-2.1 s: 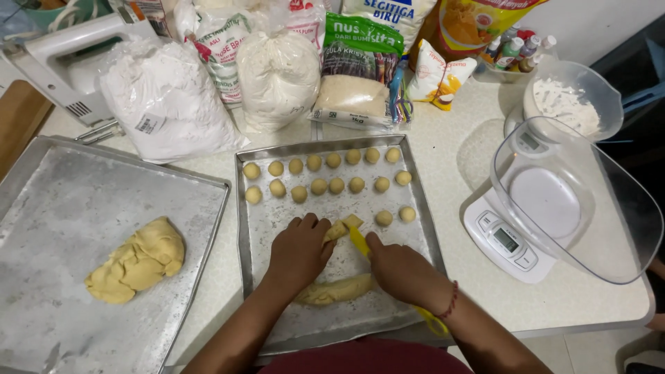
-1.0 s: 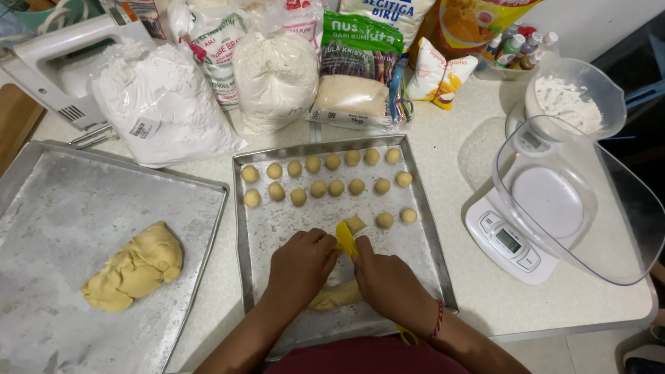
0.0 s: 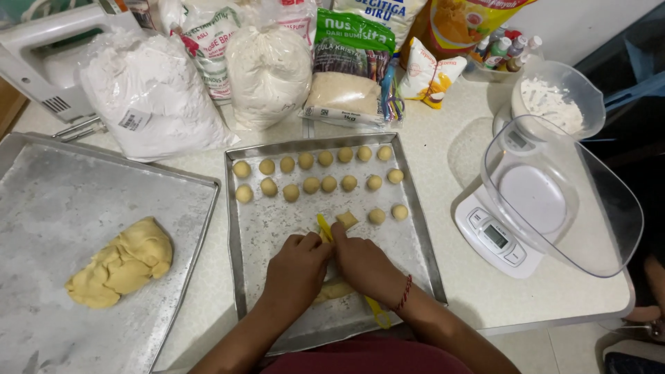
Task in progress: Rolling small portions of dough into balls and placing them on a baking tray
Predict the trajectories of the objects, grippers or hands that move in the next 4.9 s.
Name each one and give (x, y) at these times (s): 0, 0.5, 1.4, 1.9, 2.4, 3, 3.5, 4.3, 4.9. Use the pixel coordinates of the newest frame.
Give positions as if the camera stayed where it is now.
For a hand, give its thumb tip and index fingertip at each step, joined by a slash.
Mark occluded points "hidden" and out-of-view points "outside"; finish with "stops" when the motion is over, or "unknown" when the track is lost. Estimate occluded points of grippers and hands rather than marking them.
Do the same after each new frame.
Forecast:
yellow spatula: (326, 230) (340, 251) (400, 265) (423, 265) stops
large metal baking tray: (83, 262) (83, 262) (74, 273) (122, 272) (139, 275) stops
short dough log: hidden (325, 241) (338, 246) stops
dough ball: (241, 169) (241, 169) (241, 169) (241, 169) (241, 169) (273, 156) (241, 175) stops
dough ball: (266, 166) (266, 166) (266, 166) (266, 166) (266, 166) (266, 166) (266, 166) (211, 164) (202, 179)
dough ball: (244, 193) (244, 193) (244, 193) (244, 193) (244, 193) (244, 193) (244, 193) (244, 193) (277, 188)
left hand: (321, 259)/(330, 246) (325, 249)/(317, 239) (187, 295)/(183, 287) (242, 252)/(244, 258) (265, 227)/(259, 214) (272, 169)/(273, 149) (237, 180)/(238, 159) (215, 162)/(221, 151) (278, 188)/(278, 170)
right hand: (333, 258)/(331, 236) (365, 281)/(350, 261) (384, 241)/(387, 249) (406, 242)/(398, 235) (407, 234)/(403, 241) (412, 234)/(406, 233) (411, 237)/(404, 220) (410, 237)/(402, 222) (410, 238)/(401, 231)

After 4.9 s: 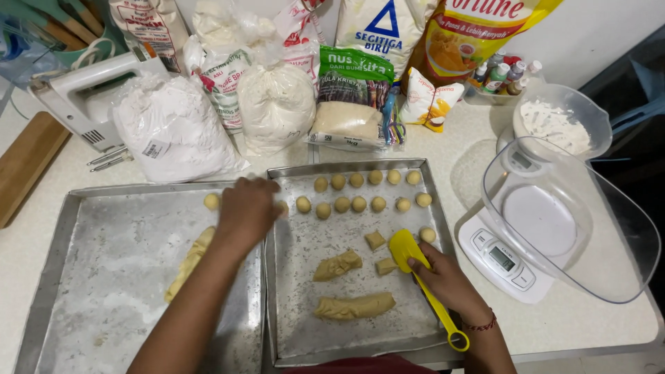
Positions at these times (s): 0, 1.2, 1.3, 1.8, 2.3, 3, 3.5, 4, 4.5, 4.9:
dough ball: (282, 209) (186, 202) (178, 202) stops
dough ball: (303, 205) (303, 205) (303, 205) (205, 174) (150, 203) stops
dough ball: (321, 184) (321, 184) (321, 184) (321, 184) (321, 184) (213, 183) (124, 183) (123, 200) stops
dough ball: (323, 210) (323, 210) (323, 210) (323, 210) (323, 210) (323, 210) (323, 210) (323, 210) (323, 210) (288, 196)
left hand: (281, 209)/(282, 192) (228, 191)/(227, 171) (279, 201)/(282, 182) (222, 178)/(210, 163) (149, 213)/(154, 191) (324, 190)/(323, 182) (135, 186)/(121, 171) (121, 205)/(121, 192) (295, 200)/(294, 179) (290, 205)/(296, 186)
right hand: (409, 259)/(401, 251) (409, 259)/(402, 247) (410, 259)/(402, 247) (410, 260)/(404, 248) (409, 259)/(404, 243) (409, 260)/(412, 269) (409, 261)/(407, 266) (408, 259)/(401, 254) (409, 260)/(407, 265) (409, 261)/(412, 269)

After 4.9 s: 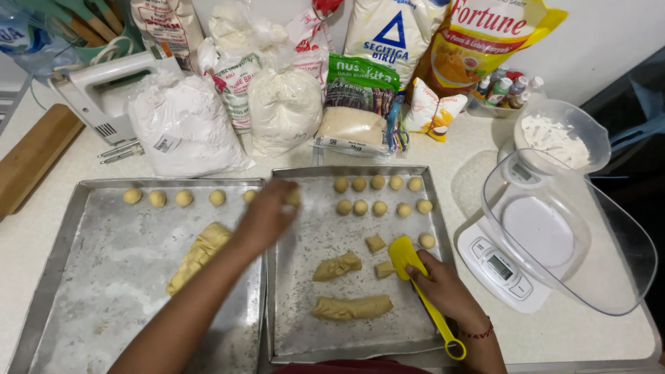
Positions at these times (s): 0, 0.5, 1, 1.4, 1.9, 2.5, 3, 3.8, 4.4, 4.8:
dough ball: (292, 196) (99, 196) (101, 196) stops
dough ball: (341, 184) (341, 184) (341, 184) (341, 184) (341, 184) (320, 181) (97, 225) stops
dough ball: (344, 207) (344, 207) (344, 207) (344, 207) (344, 207) (344, 207) (344, 207) (344, 207) (212, 195) (136, 218)
left hand: (294, 206)/(300, 187) (94, 202)/(94, 188) (119, 201)/(118, 182) (137, 200)/(135, 191) (235, 174)/(234, 163) (321, 190)/(329, 178) (90, 230)/(88, 215) (319, 209)/(321, 202) (223, 202)/(214, 180) (132, 224)/(126, 212)
right hand: (407, 266)/(410, 275) (406, 265)/(409, 275) (407, 266)/(404, 257) (407, 265)/(407, 271) (407, 265)/(409, 275) (407, 266)/(408, 275) (406, 265)/(402, 266) (407, 264)/(403, 269) (406, 267)/(413, 277) (404, 265)/(403, 272)

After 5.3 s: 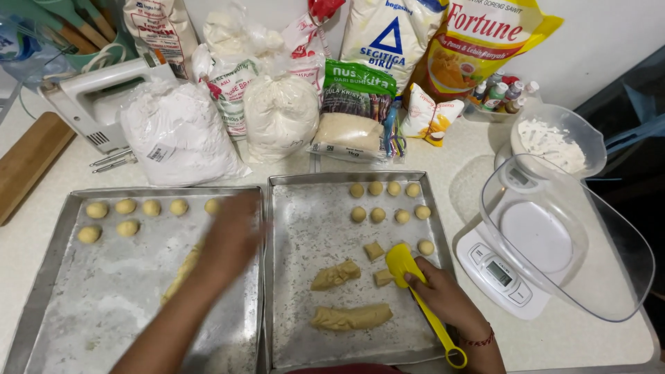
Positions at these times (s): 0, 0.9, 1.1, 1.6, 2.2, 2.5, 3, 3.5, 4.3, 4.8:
large lump of dough: (183, 273) (183, 273) (183, 273) (183, 273) (183, 273) (183, 273) (183, 273) (209, 267) (332, 206) (311, 212)
dough ball: (359, 214) (162, 213) (163, 223) (165, 231) stops
dough ball: (356, 190) (356, 190) (356, 190) (356, 190) (321, 204) (191, 214) (194, 219) (197, 225) stops
left hand: (270, 219)/(267, 197) (162, 223)/(164, 201) (158, 234)/(161, 212) (318, 221)/(320, 234) (318, 214)/(327, 195) (188, 218)/(192, 208) (211, 241)/(202, 229) (219, 266)/(201, 227) (333, 231)/(331, 184) (380, 212)/(381, 212)

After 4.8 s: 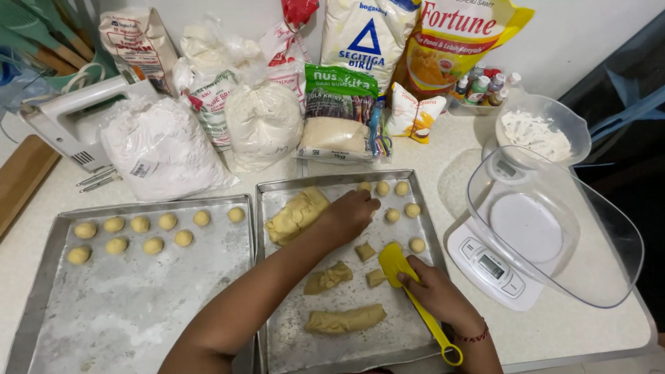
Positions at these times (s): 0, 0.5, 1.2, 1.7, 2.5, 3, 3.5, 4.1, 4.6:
dough ball: (153, 246) (153, 246) (153, 246) (153, 246) (153, 246) (154, 247) (137, 247) stops
dough ball: (183, 238) hidden hidden (200, 245) (203, 246) stops
dough ball: (371, 213) (215, 229) (234, 241) (234, 241) (241, 242) stops
left hand: (367, 214)/(369, 214) (214, 238)/(211, 219) (203, 243)/(203, 224) (200, 249)/(196, 241) (243, 251)/(238, 235) (172, 258)/(156, 238) (145, 247)/(125, 233) (116, 254)/(115, 242) (216, 255)/(210, 233)

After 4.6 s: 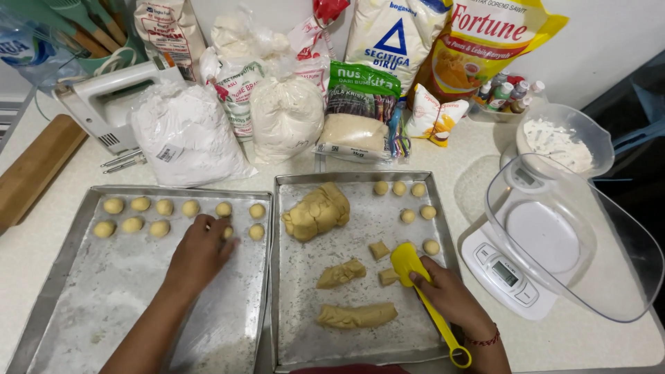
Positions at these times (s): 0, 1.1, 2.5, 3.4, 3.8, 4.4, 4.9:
dough ball: (226, 233) (192, 230) stops
dough ball: (407, 215) (409, 216) (223, 224) hidden hidden (227, 236) (227, 236)
left hand: (234, 242)/(229, 220) (396, 226)/(407, 212) (226, 239)/(218, 215) (258, 238)/(254, 215) (259, 244)/(257, 226) (399, 256)/(396, 256) (357, 252)/(351, 250)
right hand: (410, 273)/(411, 281) (414, 273)/(421, 283) (419, 272)/(410, 258) (414, 274)/(424, 286) (414, 275)/(426, 287) (404, 276)/(421, 279) (406, 272)/(420, 279)

